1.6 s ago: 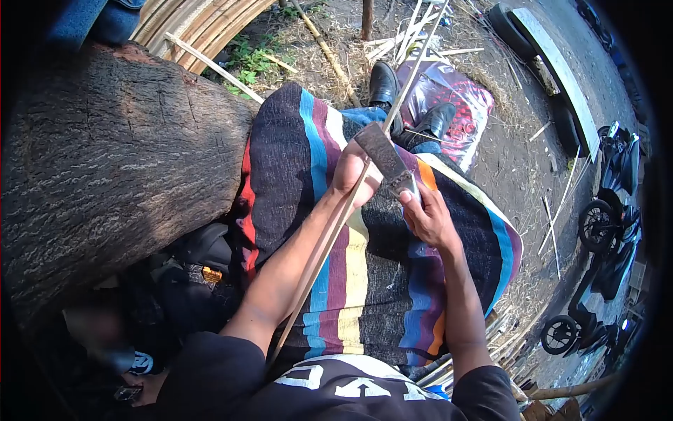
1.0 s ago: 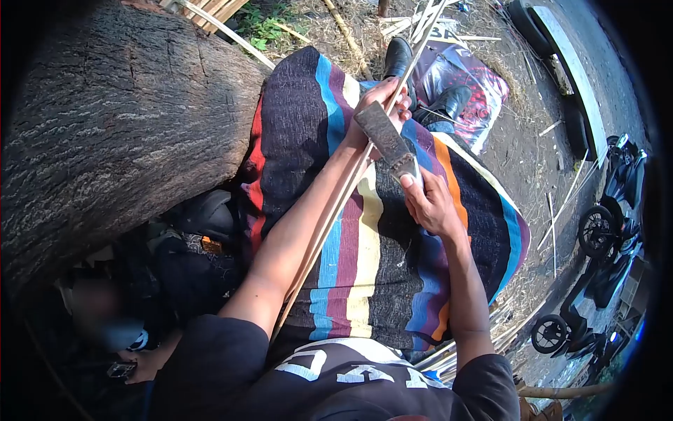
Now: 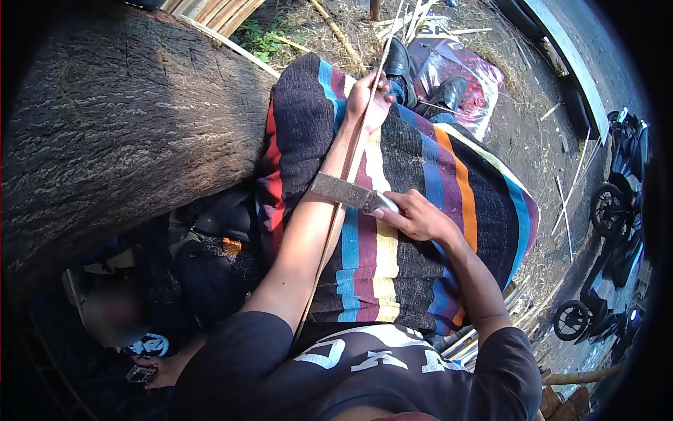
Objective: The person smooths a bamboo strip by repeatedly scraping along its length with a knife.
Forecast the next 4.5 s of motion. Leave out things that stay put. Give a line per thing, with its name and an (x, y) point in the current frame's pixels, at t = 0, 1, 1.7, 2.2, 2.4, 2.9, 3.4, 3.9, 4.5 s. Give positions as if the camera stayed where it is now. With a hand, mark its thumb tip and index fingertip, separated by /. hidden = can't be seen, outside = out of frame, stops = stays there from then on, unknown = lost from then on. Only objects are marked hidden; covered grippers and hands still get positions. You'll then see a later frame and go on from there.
long thin bamboo strip: (356, 147) (361, 137) (367, 141) (384, 150) (416, 150) (438, 176) (462, 163) (433, 136) (419, 145)
broad-bladed metal knife: (367, 200) (388, 180) (392, 188) (444, 133) (484, 125) (487, 123) (501, 124) (488, 118) (455, 125)
left hand: (375, 68)/(381, 73) (375, 69)/(382, 75) (386, 71)/(391, 75) (400, 75)/(417, 88) (434, 107)/(444, 106) (409, 59)/(430, 63) (481, 67)/(480, 70) (444, 128)/(450, 132) (430, 126)/(437, 138)
right hand: (379, 212)/(381, 207) (393, 193)/(395, 188) (404, 198)/(406, 192) (449, 145)/(443, 165) (475, 135)/(463, 144) (461, 140)/(461, 149) (475, 141)/(476, 153) (484, 135)/(477, 149) (456, 148)/(466, 132)

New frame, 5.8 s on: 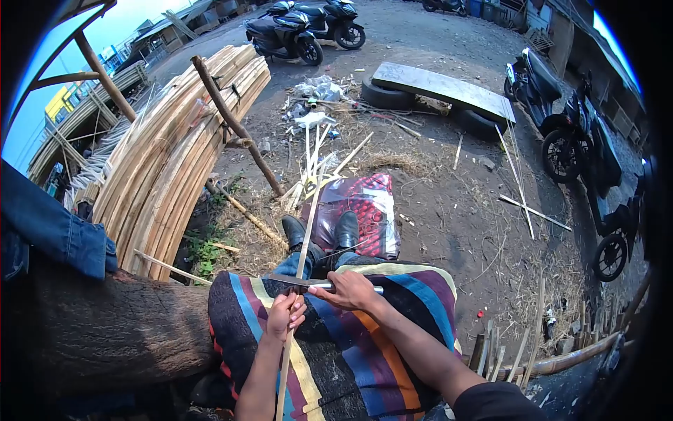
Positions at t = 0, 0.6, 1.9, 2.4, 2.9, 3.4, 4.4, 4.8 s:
long thin bamboo strip: (291, 321) (278, 325) (279, 319) (278, 317) (280, 320) (275, 321) (275, 313) (275, 323)
broad-bladed metal knife: (311, 284) (301, 298) (311, 295) (318, 285) (388, 216) (309, 294) (357, 234) (306, 297)
left hand: (294, 289)/(295, 303) (282, 307)/(286, 312) (281, 302)/(289, 302) (276, 295)/(288, 300) (276, 304)/(292, 314) stops
right hand: (314, 289)/(341, 287) (294, 308)/(314, 295) (304, 309)/(322, 290) (309, 300)/(331, 280) (378, 226)/(393, 241) (301, 307)/(321, 295) (357, 235)/(359, 260) (298, 310)/(314, 293)

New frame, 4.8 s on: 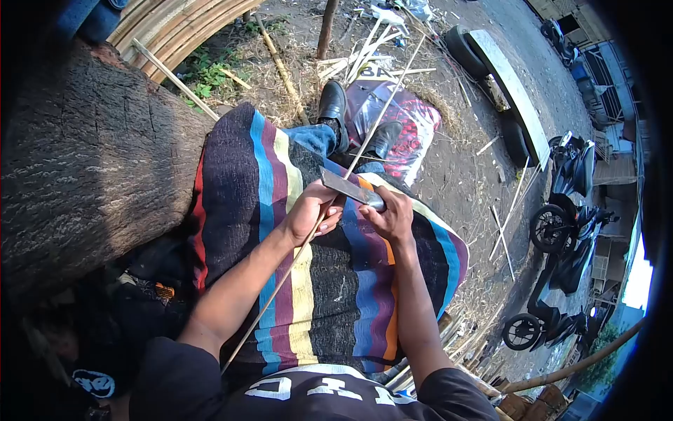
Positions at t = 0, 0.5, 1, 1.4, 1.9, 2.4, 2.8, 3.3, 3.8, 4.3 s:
long thin bamboo strip: (323, 215) (327, 224) (327, 207) (324, 220) (337, 221) (330, 206) (335, 213) (341, 210) (342, 216) (352, 214)
broad-bladed metal knife: (367, 197) (364, 210) (372, 186) (368, 199) (443, 160) (407, 175) (386, 185) (384, 176) (417, 157) (420, 173)
left hand: (337, 183)/(349, 194) (345, 192)/(354, 208) (342, 177)/(363, 188) (338, 189)/(359, 205) (350, 196)/(357, 211) (341, 168)/(354, 188) (352, 176)/(368, 198) (362, 198)/(357, 212) (357, 196)/(351, 214) (369, 204)/(362, 218)
right hand: (353, 209)/(373, 195) (350, 221)/(374, 206) (359, 195)/(387, 189) (356, 209)/(384, 193) (441, 154)/(441, 180) (400, 176)/(411, 188) (378, 192)/(391, 193) (377, 183)/(398, 184) (412, 159)/(418, 173) (393, 178)/(391, 179)

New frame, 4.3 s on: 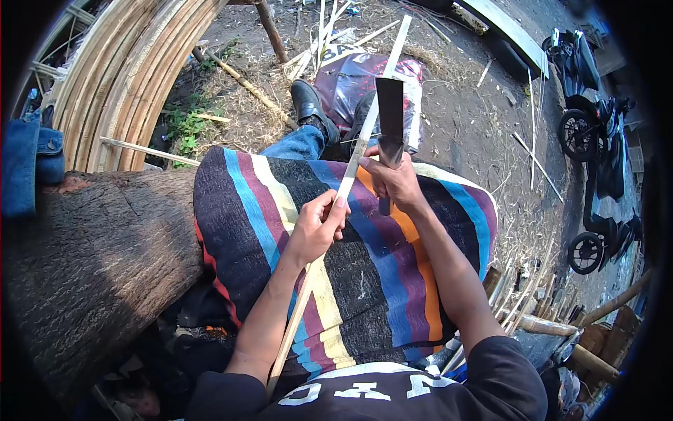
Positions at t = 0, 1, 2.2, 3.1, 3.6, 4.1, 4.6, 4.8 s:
long thin bamboo strip: (334, 214) (313, 219) (316, 212) (322, 222) (324, 264) (316, 255) (330, 251) (326, 247)
broad-bladed metal knife: (391, 142) (345, 178) (399, 135) (354, 164) (416, 138) (389, 163) (360, 176) (367, 171)
left hand: (345, 198)/(347, 213) (324, 194)/(329, 203) (322, 179)/(333, 187) (331, 193)/(335, 197) (334, 227)/(346, 230) (319, 223)/(329, 228) (341, 225)/(341, 233) (333, 219)/(333, 227)
right hand: (364, 160)/(364, 160) (338, 195)/(361, 174) (393, 144)/(408, 156) (348, 176)/(371, 163) (404, 128)/(418, 136) (389, 173)/(395, 184) (361, 188)/(370, 180) (361, 178)/(371, 184)

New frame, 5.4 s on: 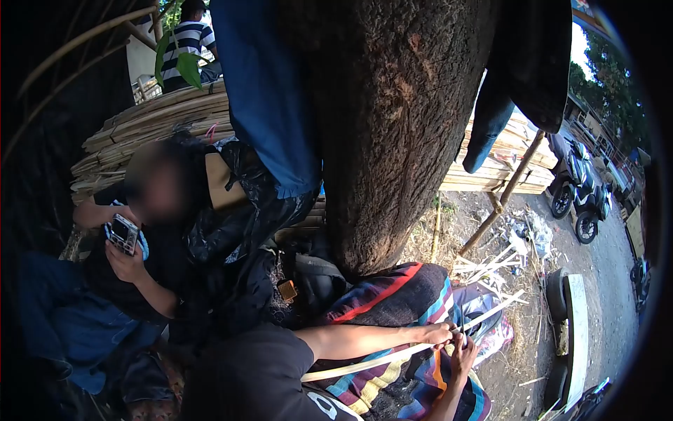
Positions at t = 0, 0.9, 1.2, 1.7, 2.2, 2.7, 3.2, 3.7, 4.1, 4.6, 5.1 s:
long thin bamboo strip: (437, 342) (438, 338) (430, 340) (435, 335) (446, 327) (447, 331) (455, 329) (444, 333) (452, 330) (455, 330) (451, 334)
broad-bladed metal knife: (462, 336) (460, 333) (462, 335) (462, 332) (471, 331) (470, 335) (522, 356) (466, 337) (470, 336) (508, 352) (475, 338)
left hand: (453, 336)/(455, 338) (459, 326)/(451, 334) (457, 327)/(452, 333) (452, 333)/(447, 334) (466, 321)/(459, 329) (465, 328)/(458, 335) (470, 324)/(465, 335) (462, 327)/(454, 335) (469, 327)/(462, 334) (472, 325)/(468, 333) (467, 332)/(460, 337)
right hand: (461, 337)/(462, 342) (457, 342)/(459, 333) (457, 343)/(460, 333) (457, 334)/(466, 348) (462, 332)/(474, 345) (463, 336)/(475, 345) (518, 349)/(507, 362) (469, 342)/(474, 342) (473, 337)/(480, 339) (504, 353)/(505, 357) (477, 344)/(481, 345)

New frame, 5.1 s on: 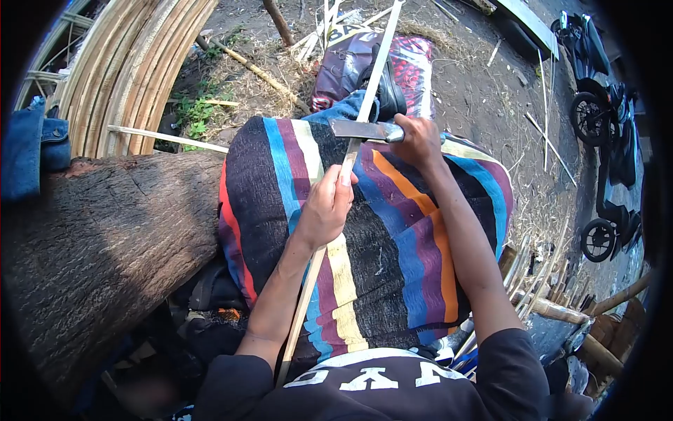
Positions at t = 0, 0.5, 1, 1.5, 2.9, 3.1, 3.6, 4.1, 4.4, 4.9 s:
long thin bamboo strip: (335, 205) (343, 200) (336, 205) (344, 208) (328, 198) (330, 198) (325, 194) (314, 194) (310, 208) (309, 208)
broad-bladed metal knife: (383, 132) (450, 89) (376, 135) (456, 86) (395, 105) (447, 82) (413, 111) (435, 100) (438, 100) (428, 97)
left hand: (351, 175)/(355, 183) (358, 172)/(368, 181) (348, 177)/(353, 187) (359, 183)/(366, 192) (340, 169)/(349, 178) (339, 169)/(354, 178) (333, 160)/(346, 167) (321, 160)/(334, 163) (313, 168)/(328, 171) (312, 170)/(326, 172)
right hand: (394, 134)/(401, 131) (447, 100)/(448, 106) (386, 134)/(393, 133) (451, 101)/(453, 106) (403, 116)/(409, 116) (444, 103)/(446, 109) (419, 123)/(426, 123) (446, 121)/(449, 118) (449, 122)/(450, 121) (438, 118)/(443, 120)

